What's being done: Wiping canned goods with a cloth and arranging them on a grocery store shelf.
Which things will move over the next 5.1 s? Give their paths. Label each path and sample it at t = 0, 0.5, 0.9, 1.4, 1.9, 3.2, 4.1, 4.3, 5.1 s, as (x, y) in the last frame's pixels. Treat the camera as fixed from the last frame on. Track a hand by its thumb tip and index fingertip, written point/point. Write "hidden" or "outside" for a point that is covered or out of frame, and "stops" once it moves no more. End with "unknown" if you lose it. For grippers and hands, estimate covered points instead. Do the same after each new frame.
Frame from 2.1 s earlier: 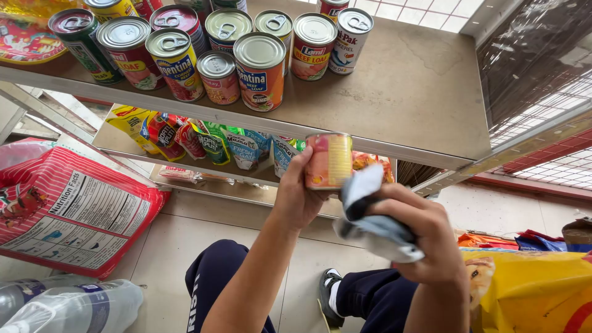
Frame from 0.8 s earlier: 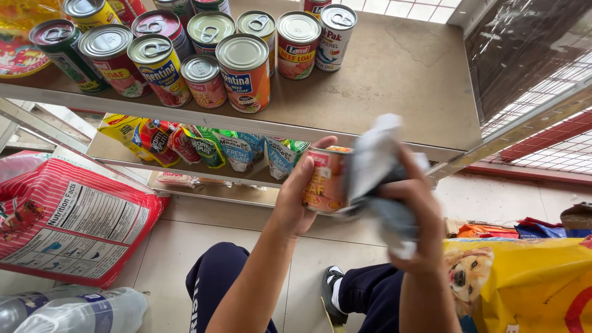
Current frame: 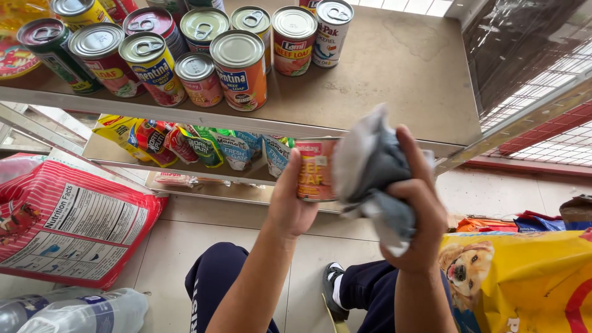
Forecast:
orange Holiday beef loaf can: (317, 169) (322, 167) (322, 170) (325, 170) (345, 172) (332, 161) (308, 151) (312, 148) (318, 160)
grey and white cloth: (375, 176) (382, 172) (397, 176) (397, 169) (411, 171) (374, 168) (383, 194) (344, 176) (403, 177)
left hand: (294, 154)/(323, 148) (310, 168)/(324, 147) (318, 173)/(316, 137) (317, 167)/(321, 133) (325, 158)/(345, 156) (327, 161)/(336, 137) (286, 153)/(310, 141) (308, 160)/(327, 152) (293, 151)/(319, 140)
right hand: (363, 202)/(386, 204) (368, 202)/(393, 203) (399, 203)/(409, 196) (396, 196)/(411, 190) (400, 198)/(426, 188) (362, 195)/(368, 156) (361, 225)/(397, 222) (333, 212)/(352, 156) (388, 192)/(409, 180)

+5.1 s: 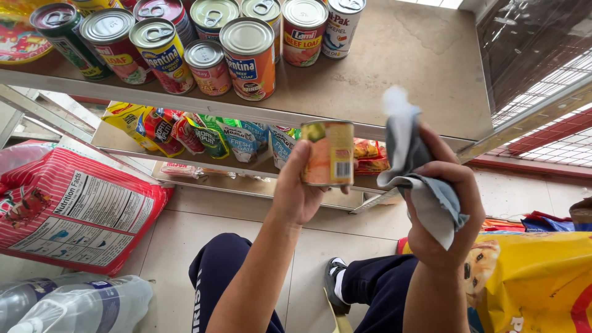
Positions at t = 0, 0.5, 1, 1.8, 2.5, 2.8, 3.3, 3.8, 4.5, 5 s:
grey and white cloth: (416, 171) (410, 178) (404, 174) (364, 198) (362, 174) (401, 165) (365, 165) (383, 168) (362, 206) (388, 186)
left hand: (303, 143)/(329, 133) (314, 151)/(327, 129) (328, 167)/(322, 125) (309, 150)/(315, 121) (315, 157)/(322, 120) (331, 167)/(333, 131) (326, 154)/(332, 125) (320, 151)/(329, 124) (294, 139)/(320, 120) (313, 158)/(310, 111)
right hand: (400, 187)/(422, 174) (408, 196)/(419, 181) (392, 203)/(398, 163) (363, 238)/(357, 212) (364, 218)/(354, 184) (392, 192)/(386, 161) (366, 209)/(353, 173) (421, 211)/(389, 151) (382, 253)/(356, 210) (416, 212)/(382, 191)

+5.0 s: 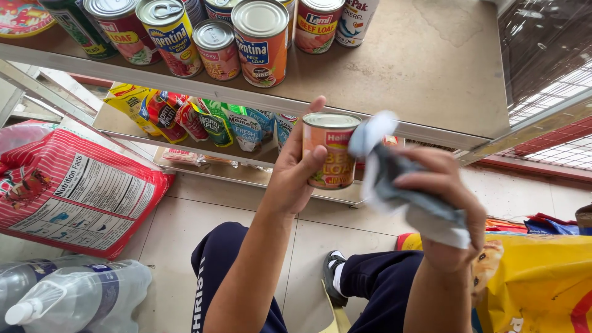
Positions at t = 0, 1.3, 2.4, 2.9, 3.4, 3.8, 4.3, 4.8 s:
orange Holiday beef loaf can: (330, 151) (352, 168) (347, 179) (344, 180) (364, 183) (360, 182) (347, 190) (360, 184)
grey and white cloth: (402, 180) (399, 186) (406, 169) (390, 168) (423, 154) (418, 158) (383, 170) (398, 160)
left hand: (325, 150)/(322, 101) (365, 201)/(350, 136) (370, 209)/(363, 151) (368, 209)/(359, 149) (378, 215)/(369, 152) (374, 213)/(368, 153) (371, 211)/(362, 157) (377, 210)/(367, 154)
right hand: (431, 208)/(395, 186) (401, 227)/(398, 213) (382, 219)/(386, 203) (376, 208)/(375, 189) (399, 177)/(414, 151) (392, 186)/(403, 163) (363, 204)/(362, 181) (391, 178)/(384, 159)

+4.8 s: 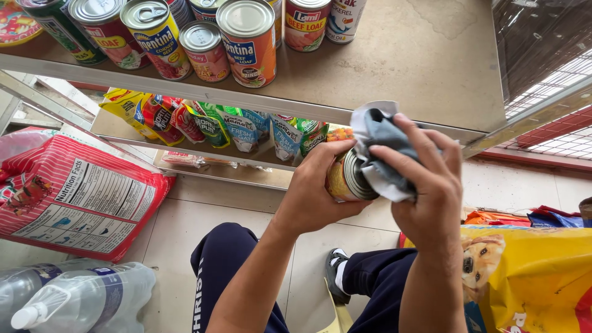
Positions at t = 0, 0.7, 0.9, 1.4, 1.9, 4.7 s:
orange Holiday beef loaf can: (350, 176) (334, 175) (339, 167) (340, 174) (309, 131) outside
grey and white cloth: (387, 150) (374, 166) (394, 158) (378, 164) (352, 171) hidden
left hand: (368, 201)/(355, 145) (358, 203)/(346, 146) (359, 202)/(345, 141) (362, 207)/(349, 148) (289, 129)/(328, 128) outside
right hand: (380, 169)/(372, 149) (369, 199)/(361, 185) (382, 192)/(384, 179) (368, 194)/(366, 176) (332, 212)/(332, 195) (312, 162)/(304, 162)

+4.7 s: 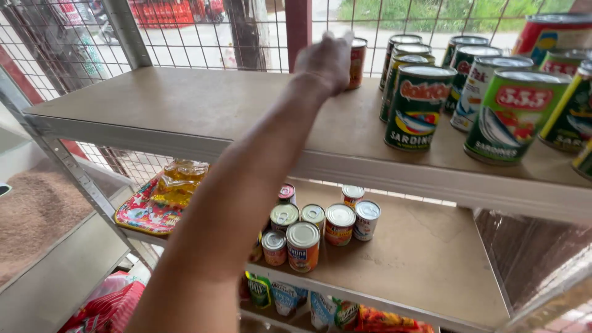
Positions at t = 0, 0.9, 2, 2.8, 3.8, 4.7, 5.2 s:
grey and white cloth: hidden outside outside (429, 324) (352, 296) (371, 318) (392, 311)
red Lami beef loaf can: (339, 225) (339, 225) (346, 228) (345, 307) (337, 327) (349, 325) outside
left hand: (338, 62)/(348, 34) (329, 243)/(320, 204) (328, 229)/(343, 205) (343, 305)/(338, 274) (307, 266)/(336, 308) (332, 271)/(368, 294) (344, 275)/(378, 303)
right hand: outside outside outside outside/(462, 327) (341, 329)/(349, 283) outside/(370, 298) (366, 319)/(388, 308)

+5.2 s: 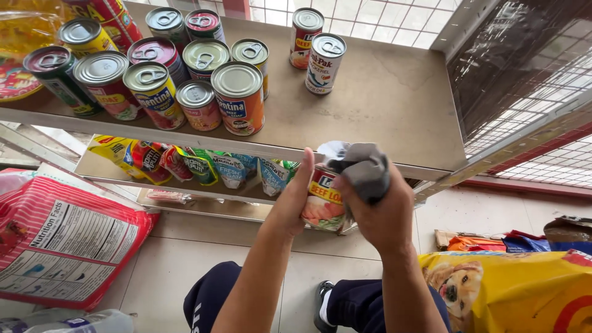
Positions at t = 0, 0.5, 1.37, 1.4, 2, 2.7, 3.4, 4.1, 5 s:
grey and white cloth: (359, 169) (391, 158) (356, 172) (353, 173) (373, 175) (390, 162) (369, 166) (360, 179) (387, 167)
red Lami beef loaf can: (326, 198) (327, 197) (326, 193) (324, 192) (334, 186) (338, 189) (331, 186) (333, 187) (336, 190)
left hand: (302, 138)/(341, 164) (296, 151)/(339, 172) (300, 150)/(340, 166) (297, 148)/(338, 164) (317, 157)/(343, 162) (324, 163)/(347, 156) (311, 160)/(336, 162) (317, 163)/(341, 166) (325, 173)/(337, 157)
right hand: (330, 181)/(354, 166) (358, 165)/(379, 171) (357, 237)/(346, 154) (371, 242)/(348, 152) (338, 211)/(357, 165) (368, 173)/(388, 161) (353, 188)/(368, 153) (344, 218)/(351, 157) (366, 178)/(381, 162)

